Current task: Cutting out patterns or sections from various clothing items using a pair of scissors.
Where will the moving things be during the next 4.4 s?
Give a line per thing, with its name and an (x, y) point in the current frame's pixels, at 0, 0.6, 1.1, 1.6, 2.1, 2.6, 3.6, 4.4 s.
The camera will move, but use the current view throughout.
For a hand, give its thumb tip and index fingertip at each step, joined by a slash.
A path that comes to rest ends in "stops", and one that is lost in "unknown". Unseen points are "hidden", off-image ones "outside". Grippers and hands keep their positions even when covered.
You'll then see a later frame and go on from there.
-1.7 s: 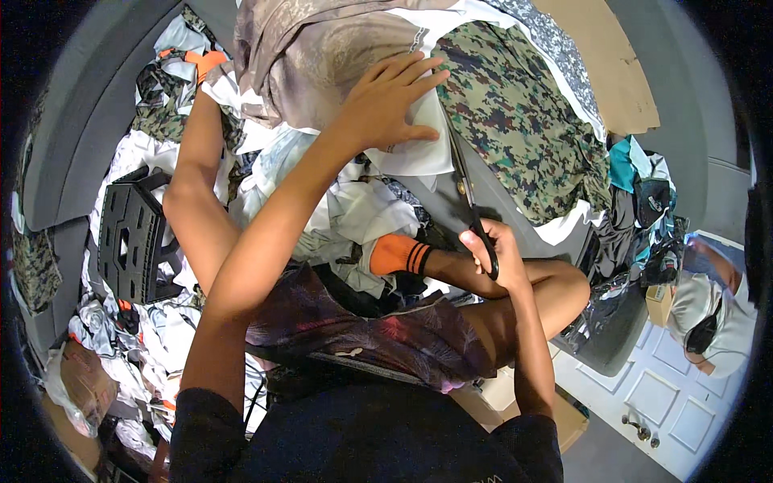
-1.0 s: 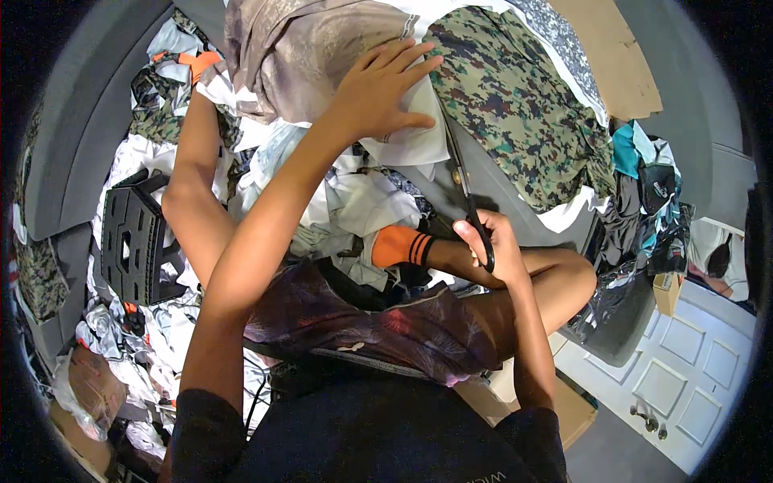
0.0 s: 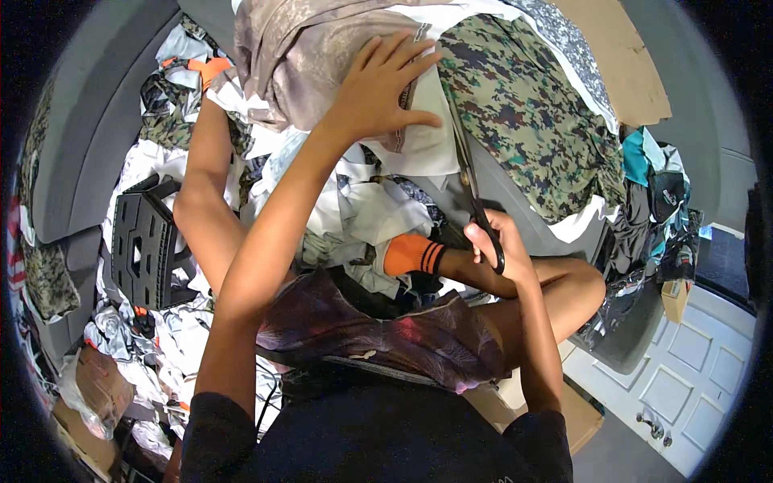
large black-handled scissors: (469, 181) (468, 167) (466, 167) (464, 166) (462, 167) (461, 168) (458, 159) (455, 159)
left hand: (439, 116)/(447, 53) (438, 120)/(440, 49) (436, 118)/(432, 43) stops
right hand: (468, 227)/(474, 242) (465, 207)/(474, 229) (463, 206)/(474, 230) (460, 208)/(473, 233) (458, 210)/(474, 235) (459, 212)/(473, 240) (457, 200)/(464, 229) (450, 201)/(459, 231)

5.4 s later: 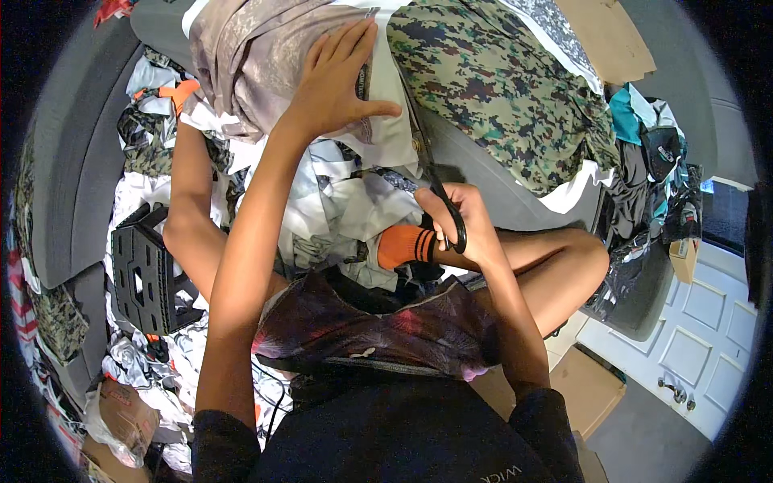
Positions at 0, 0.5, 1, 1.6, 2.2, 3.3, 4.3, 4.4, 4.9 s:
large black-handled scissors: (424, 151) (436, 152) (448, 153) (471, 207) (528, 139) (537, 124) (442, 152) stops
white fabric sheet with camouflage-printed panels: (382, 43) (383, 43) (387, 28) (433, 25) (429, 17) (400, 8) (401, 25) (401, 26) (404, 33)
left hand: (396, 106)/(378, 26) (395, 107)/(378, 25) (395, 113)/(376, 31) (409, 125)/(405, 78) (417, 22)/(425, 20) (368, 45)/(374, 14) (411, 93)/(414, 32) stops

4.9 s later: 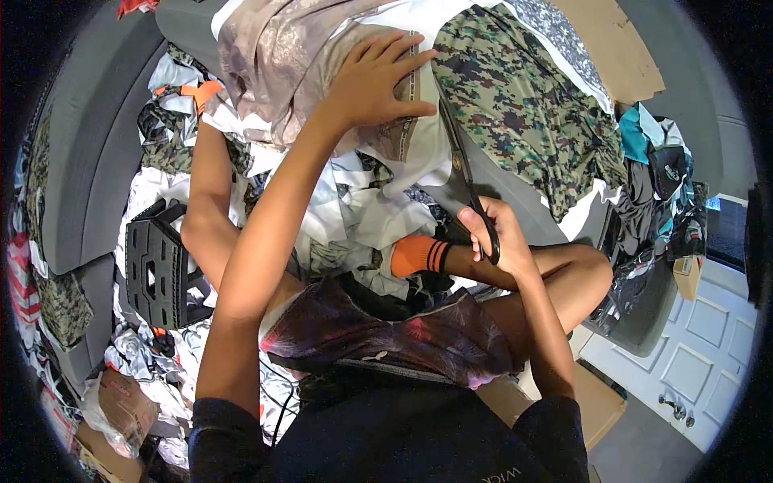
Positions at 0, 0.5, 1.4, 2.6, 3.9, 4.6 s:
large black-handled scissors: (461, 164) (462, 167) (460, 173) (453, 154) stops
right hand: (458, 211)/(475, 233) (459, 211)/(475, 236) (459, 216)/(469, 243) (449, 198)/(462, 223) stops

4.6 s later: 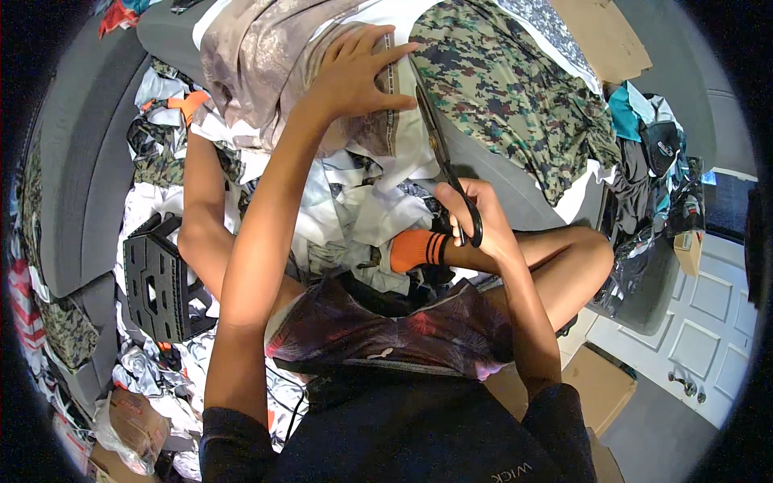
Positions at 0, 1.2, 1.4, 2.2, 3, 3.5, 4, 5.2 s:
large black-handled scissors: (438, 147) (437, 150) (436, 151) (431, 139) (429, 139) stops
left hand: (408, 102)/(416, 47) (409, 102)/(415, 46) (409, 102)/(415, 45) (403, 73)/(425, 47) (399, 79)/(426, 44) stops

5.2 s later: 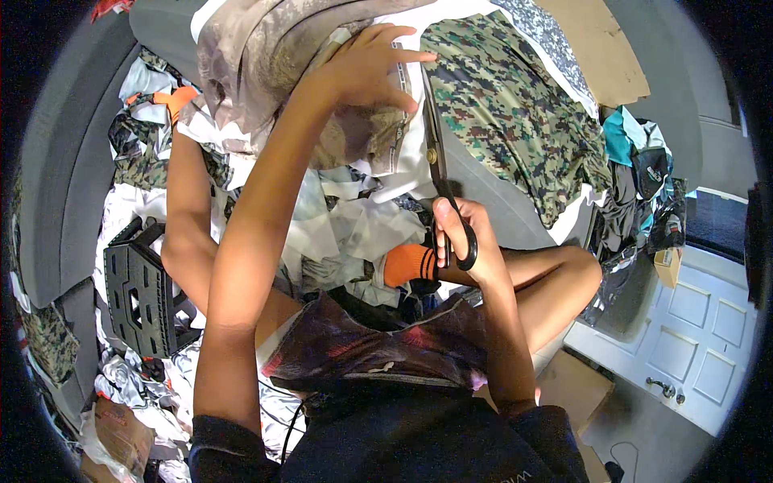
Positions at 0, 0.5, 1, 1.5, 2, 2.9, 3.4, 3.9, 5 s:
right hand: (436, 201)/(438, 236) (425, 205)/(434, 237) (418, 204)/(431, 242) (416, 204)/(428, 243) (428, 203)/(430, 237) (416, 205)/(424, 243) (426, 202)/(427, 236) (427, 186)/(431, 224) (426, 202)/(434, 237)

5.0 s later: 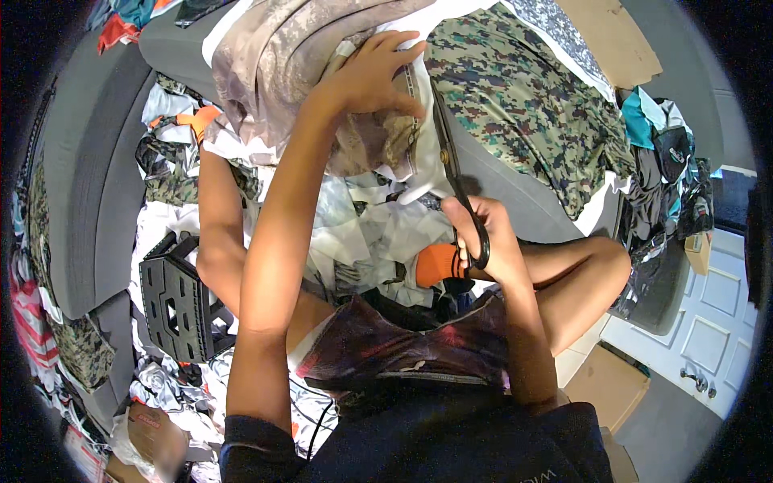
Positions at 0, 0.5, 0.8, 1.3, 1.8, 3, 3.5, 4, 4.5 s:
large black-handled scissors: (449, 161) (446, 158) (447, 157) (448, 156) (447, 162) (427, 147) (426, 146) (515, 163) (613, 177)
white fabric sheet with camouflage-printed panels: hidden hidden hidden hidden (417, 46) (416, 49) (416, 47) (420, 30) (472, 53)
right hand: (447, 201)/(459, 235) (448, 199)/(455, 233) (445, 199)/(458, 231) (444, 199)/(465, 234) (449, 203)/(456, 237) (419, 175)/(429, 225) (415, 176)/(423, 225) (515, 192)/(515, 225) (616, 192)/(599, 218)

